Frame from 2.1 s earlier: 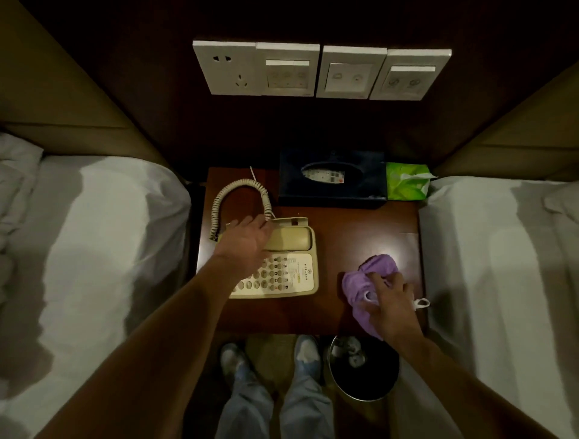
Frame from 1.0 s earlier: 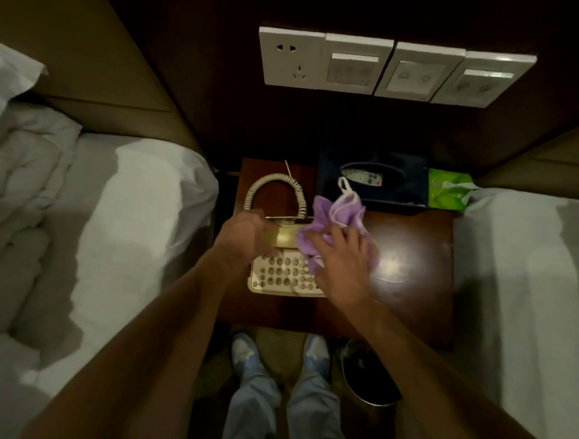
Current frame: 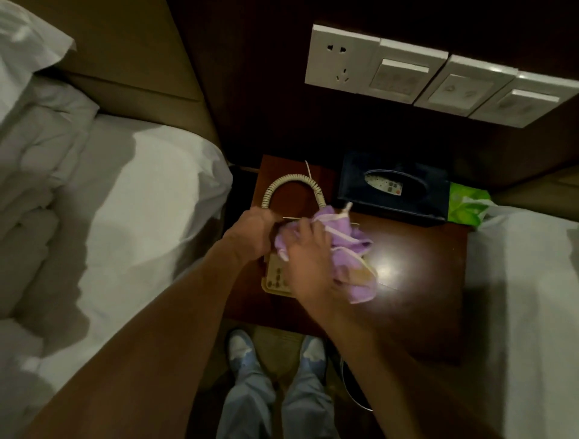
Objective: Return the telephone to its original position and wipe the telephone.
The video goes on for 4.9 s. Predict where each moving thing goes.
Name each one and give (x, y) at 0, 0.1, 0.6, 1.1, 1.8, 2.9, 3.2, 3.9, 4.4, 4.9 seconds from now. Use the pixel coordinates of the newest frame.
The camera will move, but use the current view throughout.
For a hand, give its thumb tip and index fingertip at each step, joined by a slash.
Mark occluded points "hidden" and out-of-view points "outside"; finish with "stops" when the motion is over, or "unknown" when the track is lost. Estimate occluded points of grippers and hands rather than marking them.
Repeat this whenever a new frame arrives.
beige corded telephone: (306, 264) (312, 262) (309, 262) (313, 261) stops
purple cleaning cloth: (333, 250) (324, 249) (349, 254) (354, 271) (350, 278) (303, 285) (307, 285) (347, 299) (357, 299) (373, 285)
left hand: (278, 240)/(281, 232) (269, 235)/(273, 234) (282, 252)/(282, 225) (278, 254)/(276, 229) (279, 254)/(274, 228) (282, 245)/(285, 224) (283, 243)/(288, 220) (283, 244)/(290, 219) (282, 244)/(293, 215) (281, 245)/(297, 213)
right hand: (285, 265)/(285, 233) (271, 259)/(271, 229) (318, 255)/(321, 228) (351, 261)/(351, 236) (363, 263)/(366, 239) (269, 300)/(269, 269) (286, 284)/(282, 257) (345, 313)/(343, 284) (367, 288)/(363, 264) (390, 256)/(396, 245)

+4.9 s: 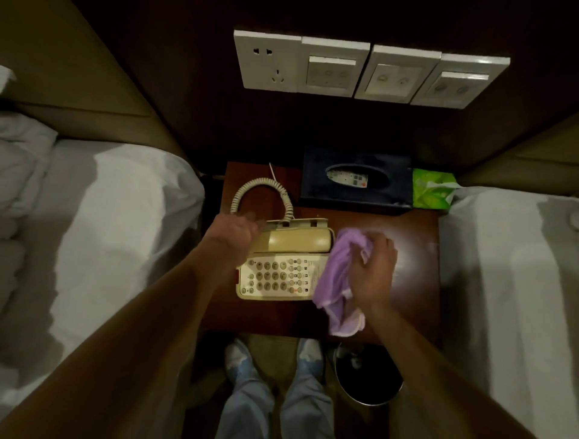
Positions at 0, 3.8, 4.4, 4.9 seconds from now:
purple cleaning cloth: (343, 279) hidden hidden (340, 265)
left hand: (248, 250)/(262, 216) (315, 246)/(315, 220) (313, 242)/(316, 221) (309, 232)/(314, 218)

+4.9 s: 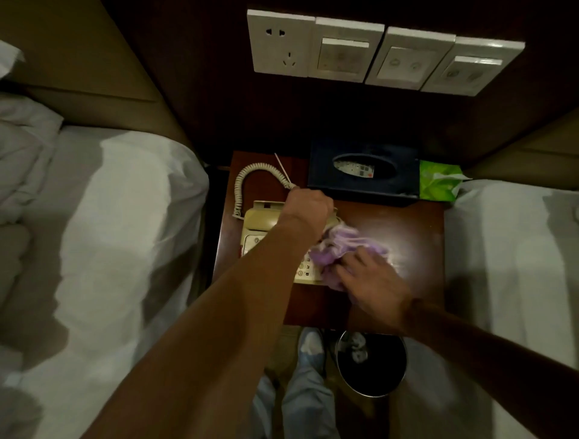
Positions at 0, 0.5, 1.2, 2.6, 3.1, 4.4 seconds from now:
beige corded telephone: (289, 244) (292, 244) (294, 244) (263, 222) (258, 218) (271, 180)
purple cleaning cloth: (346, 253) (363, 267) (392, 266) stops
left hand: (316, 220)/(320, 206) (319, 229)/(319, 211) (319, 235)/(325, 196) (251, 228)/(227, 202) (247, 225)/(219, 206) (271, 178)/(243, 182)
right hand: (357, 289)/(338, 264) (352, 253)/(346, 248) (382, 263)/(382, 250) (294, 211)/(310, 198) (274, 233)/(291, 209) (274, 207)/(293, 192)

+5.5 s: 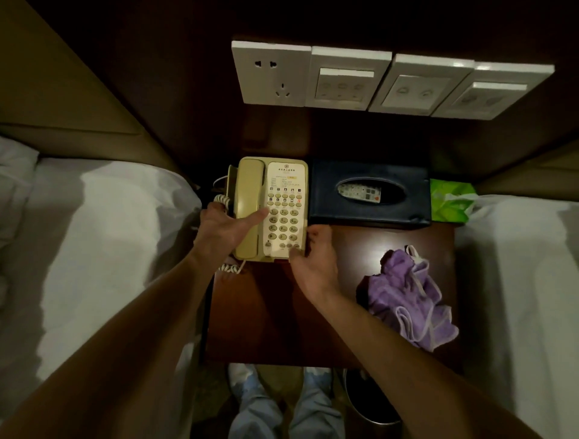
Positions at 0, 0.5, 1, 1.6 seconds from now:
purple cleaning cloth: (409, 299) (396, 305) (346, 254) (355, 268)
left hand: (272, 205)/(235, 209) (330, 246)/(319, 217) (325, 287)/(336, 251) (332, 284)/(339, 246)
right hand: (293, 251)/(307, 230) (386, 318)/(404, 289) (329, 236)/(326, 238) (333, 270)/(331, 247)

